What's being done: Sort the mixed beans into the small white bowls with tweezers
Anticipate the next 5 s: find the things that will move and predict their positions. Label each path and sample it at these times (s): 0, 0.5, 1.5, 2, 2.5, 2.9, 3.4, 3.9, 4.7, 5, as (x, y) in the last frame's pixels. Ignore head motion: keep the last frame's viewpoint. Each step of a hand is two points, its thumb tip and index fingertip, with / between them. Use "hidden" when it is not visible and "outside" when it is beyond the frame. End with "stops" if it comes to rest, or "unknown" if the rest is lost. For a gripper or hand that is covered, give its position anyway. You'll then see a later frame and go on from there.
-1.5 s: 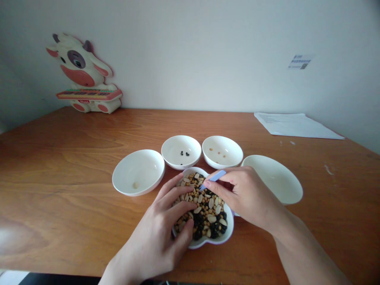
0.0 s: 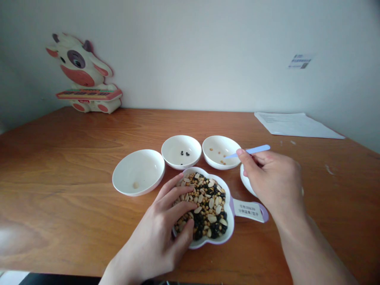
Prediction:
light blue plastic tweezers: (247, 152) (231, 165) (222, 172) (248, 152) (243, 152) (221, 192) (225, 206) (226, 196) (229, 189) (221, 188)
left hand: (188, 222)/(201, 211) (188, 222)/(201, 212) (189, 221)/(202, 210) (188, 221)/(201, 210) (189, 220)/(202, 209) (191, 220)/(202, 211) (192, 222)/(204, 207) (191, 224)/(204, 202) (191, 221)/(201, 207) (192, 221)/(201, 210)
right hand: (239, 150)/(247, 172) (220, 166)/(234, 186) (214, 172)/(237, 191) (237, 151)/(252, 176) (235, 153)/(250, 176) (214, 196)/(238, 214) (217, 211)/(245, 229) (218, 200)/(245, 219) (219, 196)/(246, 216) (214, 196)/(236, 214)

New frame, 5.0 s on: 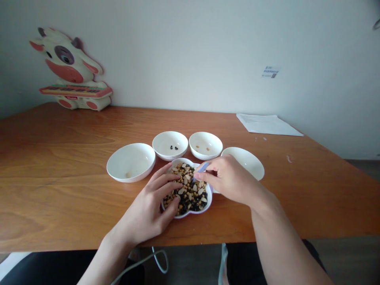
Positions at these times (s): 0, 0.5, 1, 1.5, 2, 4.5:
light blue plastic tweezers: (201, 170) (202, 170) (202, 177) (196, 180) (195, 180) (240, 147)
right hand: (194, 176)/(211, 189) (194, 176)/(212, 188) (196, 182)/(212, 192) (190, 186)/(199, 196) (189, 185)/(198, 196) (231, 148)/(243, 164)

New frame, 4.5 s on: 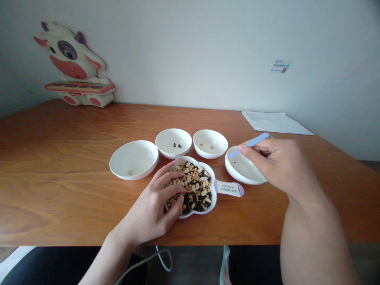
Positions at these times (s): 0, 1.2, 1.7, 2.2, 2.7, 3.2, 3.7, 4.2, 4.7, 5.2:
light blue plastic tweezers: (248, 146) (208, 168) (205, 169) (205, 169) (205, 168) (232, 154) (260, 145) (202, 171) stops
small green bean: hidden hidden hidden hidden hidden (212, 169) (249, 175) stops
right hand: (238, 146)/(250, 164) (202, 171)/(220, 186) (200, 173)/(218, 186) (200, 171)/(220, 184) (200, 171)/(221, 183) (224, 155)/(242, 174) (250, 146)/(268, 162) (197, 174)/(217, 188) (192, 177)/(213, 188) (192, 176)/(212, 188)

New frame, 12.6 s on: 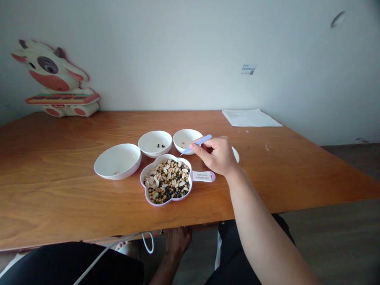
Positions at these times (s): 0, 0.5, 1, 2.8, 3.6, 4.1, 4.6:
light blue plastic tweezers: (197, 144) (192, 151) (185, 160) (180, 166) (179, 168) (215, 138) (226, 136)
left hand: (190, 228)/(184, 223) (192, 226)/(194, 220) (165, 203)/(162, 224) unknown
right hand: (191, 147)/(207, 158) (187, 153)/(192, 161) (180, 163)/(193, 171) (174, 170)/(178, 177) (173, 171)/(184, 179) (207, 141)/(221, 156) (218, 138)/(232, 151)

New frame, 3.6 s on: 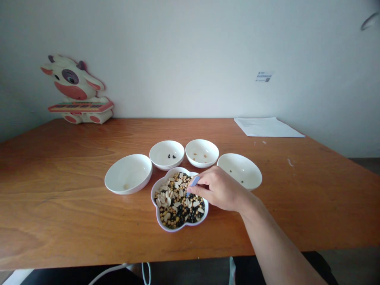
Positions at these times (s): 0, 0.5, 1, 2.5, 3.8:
light blue plastic tweezers: (193, 185) (236, 155) (246, 152) (196, 183) (200, 182)
right hand: (187, 189)/(198, 199) (227, 158)/(244, 176) (238, 153)/(255, 169) (188, 187)/(190, 195) (192, 185)/(196, 194)

